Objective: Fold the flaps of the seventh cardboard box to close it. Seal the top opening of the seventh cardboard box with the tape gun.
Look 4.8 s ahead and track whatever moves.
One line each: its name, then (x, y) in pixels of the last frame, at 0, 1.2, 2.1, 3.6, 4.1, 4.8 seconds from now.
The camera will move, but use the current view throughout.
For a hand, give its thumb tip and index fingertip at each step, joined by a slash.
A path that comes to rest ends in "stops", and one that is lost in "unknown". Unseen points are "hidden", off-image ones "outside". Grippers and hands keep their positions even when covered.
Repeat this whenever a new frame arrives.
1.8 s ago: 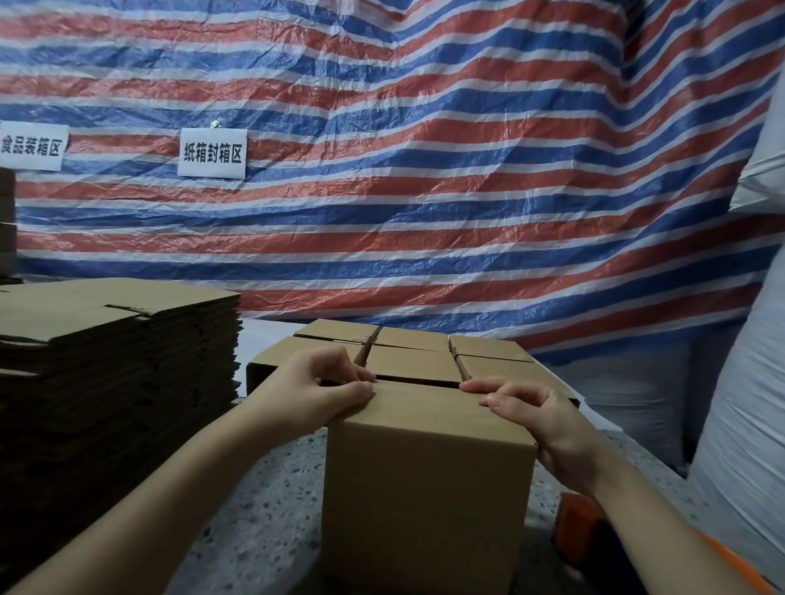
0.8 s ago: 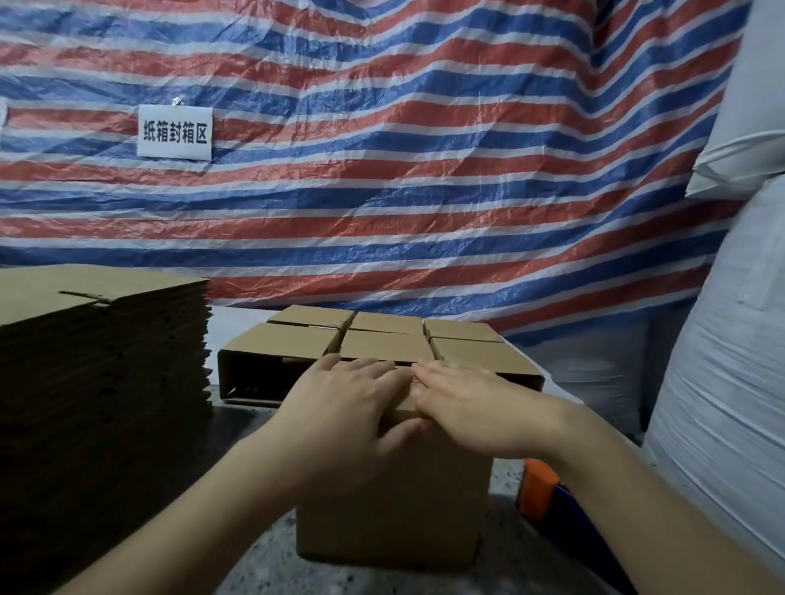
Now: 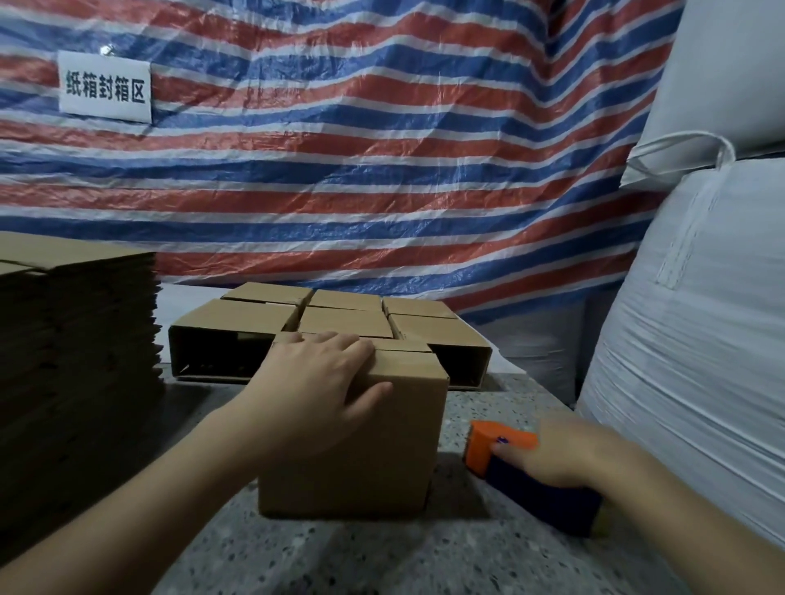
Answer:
brown cardboard box: (356, 436) (351, 437) (353, 435) (353, 415) stops
blue and orange tape gun: (537, 481) (401, 272) (365, 261) (392, 287) (399, 291) (378, 290)
left hand: (395, 381)/(376, 354) (402, 359)/(352, 270) (375, 319)/(353, 292) (297, 289)/(316, 306) (271, 295)/(289, 305) (275, 288)/(275, 327)
right hand: (486, 444)/(539, 464) (419, 221)/(400, 264) (365, 213)/(377, 261) (369, 264)/(409, 288) (370, 269)/(407, 284) (345, 280)/(386, 294)

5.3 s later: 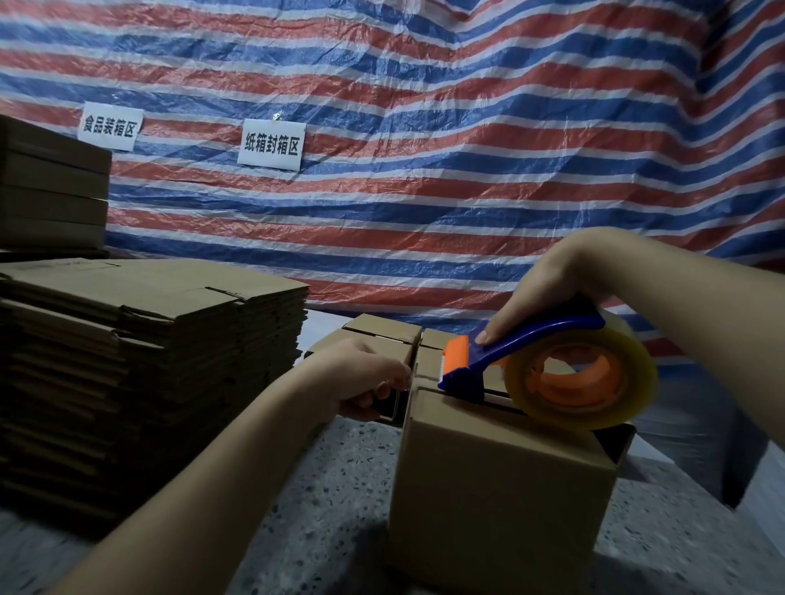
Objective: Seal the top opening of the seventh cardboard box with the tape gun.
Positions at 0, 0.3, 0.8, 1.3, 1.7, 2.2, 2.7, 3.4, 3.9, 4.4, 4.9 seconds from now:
brown cardboard box: (500, 485) (500, 485) (500, 485) (500, 485) (500, 485) (497, 492) (499, 491) (512, 500) (521, 503) stops
blue and orange tape gun: (559, 364) (553, 365) (549, 366) (550, 368) (546, 371) (548, 369) (626, 388) (662, 382) (694, 401) (729, 405) (765, 446)
left hand: (410, 372)/(399, 392) (407, 365)/(397, 386) (405, 385)/(399, 416) (411, 389)/(412, 425) (394, 392)/(395, 436) (437, 384)/(428, 361) (422, 386)/(432, 362) (529, 453)/(476, 390) (541, 454)/(497, 365) (591, 488)/(532, 407) (599, 496)/(560, 404)
right hand: (484, 347)/(525, 352) (478, 348)/(524, 354) (471, 351)/(519, 359) (471, 349)/(517, 359) (472, 350)/(514, 358) (470, 348)/(513, 355) (550, 375)/(590, 380) (568, 367)/(628, 386) (588, 391)/(635, 390) (628, 390)/(657, 395) (659, 424)/(679, 427)

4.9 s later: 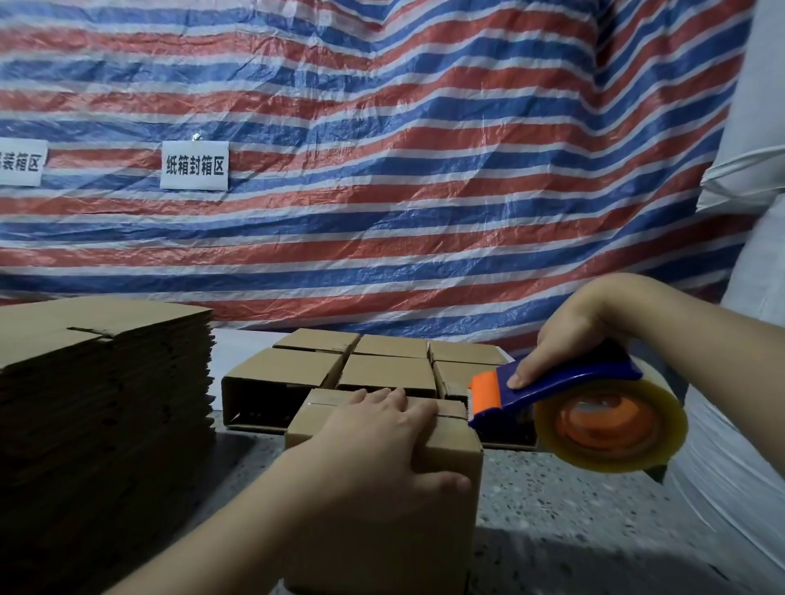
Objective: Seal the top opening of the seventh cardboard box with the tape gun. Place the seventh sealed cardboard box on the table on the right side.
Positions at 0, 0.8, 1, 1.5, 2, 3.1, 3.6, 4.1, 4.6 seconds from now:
brown cardboard box: (383, 501) (381, 498) (380, 500) (380, 500) (377, 503) (377, 503) (376, 510) (378, 504) (386, 425)
blue and orange tape gun: (586, 407) (613, 432) (615, 495) (582, 541) (649, 577) stops
left hand: (468, 477)/(445, 394) (504, 476)/(483, 405) (504, 474)/(482, 400) (505, 474)/(483, 397) (503, 471)/(485, 402) (498, 494)/(467, 365) (385, 333)/(366, 301) (286, 427)/(319, 424) (277, 368)/(333, 400)
right hand: (516, 400)/(556, 398) (532, 445)/(568, 419) (546, 496)/(586, 472) (525, 501)/(584, 525) (475, 413)/(447, 453) (466, 383)/(418, 409) (506, 413)/(486, 416) (481, 442)/(464, 448) (480, 397)/(443, 418)

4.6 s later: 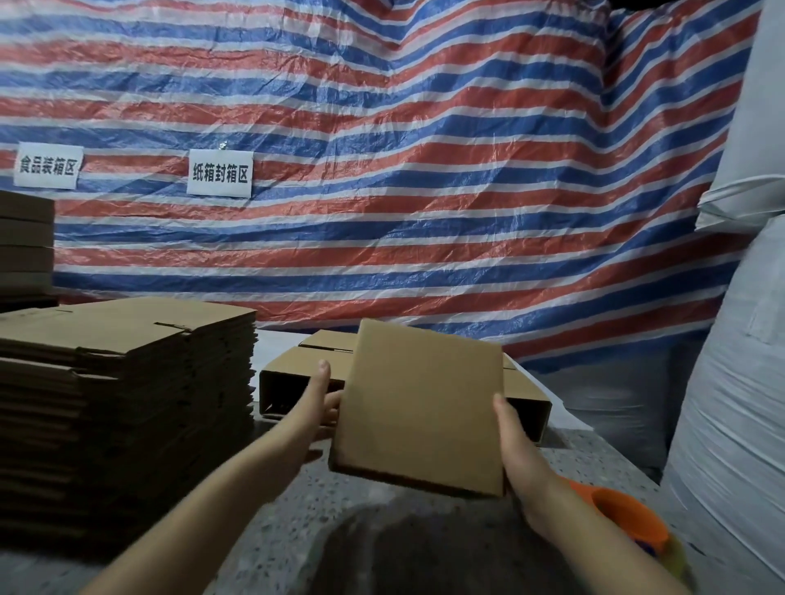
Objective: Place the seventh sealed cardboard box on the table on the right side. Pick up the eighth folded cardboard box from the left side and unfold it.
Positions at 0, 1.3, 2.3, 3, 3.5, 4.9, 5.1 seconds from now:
brown cardboard box: (421, 409) (376, 313) (341, 323) stops
brown cardboard box: (123, 321) (123, 321) (123, 321) (123, 321) (123, 321) (198, 288) (270, 281)
left hand: (328, 362)/(370, 391) (321, 281)/(327, 293) (306, 299)/(300, 316) (332, 281)/(328, 305) (389, 353)/(384, 367) (206, 251)/(189, 245) (252, 192)/(234, 187)
right hand: (494, 391)/(462, 409) (415, 296)/(404, 298) (362, 304)/(368, 320) (392, 273)/(389, 297) (443, 314)/(423, 342) (380, 305)/(373, 328) (403, 242)/(410, 267)

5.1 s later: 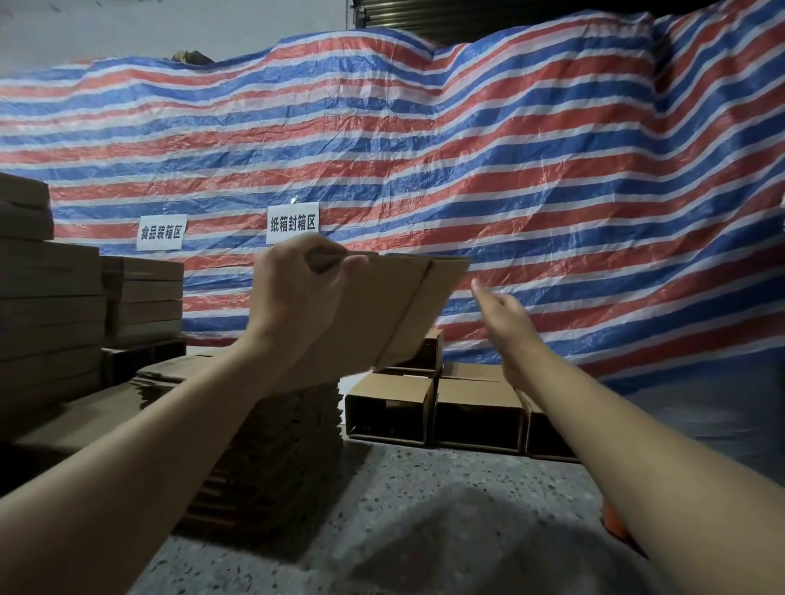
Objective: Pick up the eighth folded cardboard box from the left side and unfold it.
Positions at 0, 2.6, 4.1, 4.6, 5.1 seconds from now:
brown cardboard box: (356, 317) (495, 470) (507, 486) stops
left hand: (363, 254)/(350, 252) (433, 371)/(455, 368) (450, 398)/(468, 411) unknown
right hand: (472, 278)/(478, 297) (563, 359)/(527, 388) (554, 404)/(541, 428) unknown

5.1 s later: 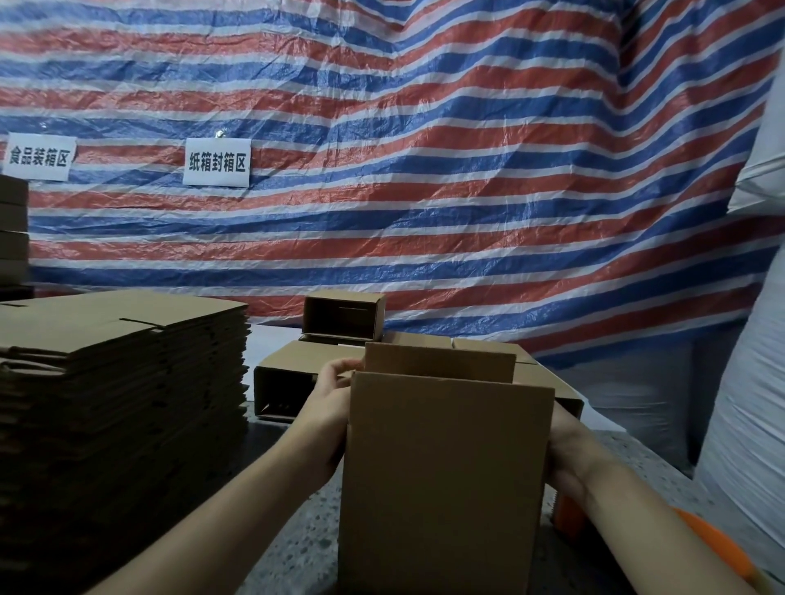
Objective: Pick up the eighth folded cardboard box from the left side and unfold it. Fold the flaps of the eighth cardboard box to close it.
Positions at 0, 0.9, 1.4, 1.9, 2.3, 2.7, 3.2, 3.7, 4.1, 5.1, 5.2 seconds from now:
blue and orange tape gun: (693, 546) (693, 546) (693, 546) (693, 546) (693, 546) (693, 546) (693, 546) (693, 546) (693, 546) (646, 515) (656, 451)
brown cardboard box: (444, 472) (448, 474) (451, 471) (452, 483) (450, 485) (451, 488) (451, 492) (451, 493) stops
left hand: (382, 389)/(371, 364) (368, 376)/(396, 391) (376, 364)/(408, 376) (396, 385)/(390, 380) (400, 390)/(383, 345) (393, 391)/(395, 375) (393, 389)/(395, 386) (479, 440)/(460, 395) (494, 439)/(466, 394) (495, 441)/(465, 406) (494, 440)/(465, 406)
right hand: (487, 403)/(486, 418) (500, 390)/(488, 414) (502, 384)/(486, 406) (508, 379)/(481, 402) (501, 403)/(479, 391) (504, 392)/(487, 379) (506, 400)/(495, 406) (504, 402)/(490, 406) (512, 382)/(487, 393) (599, 492)/(651, 519) (607, 417)/(650, 459)

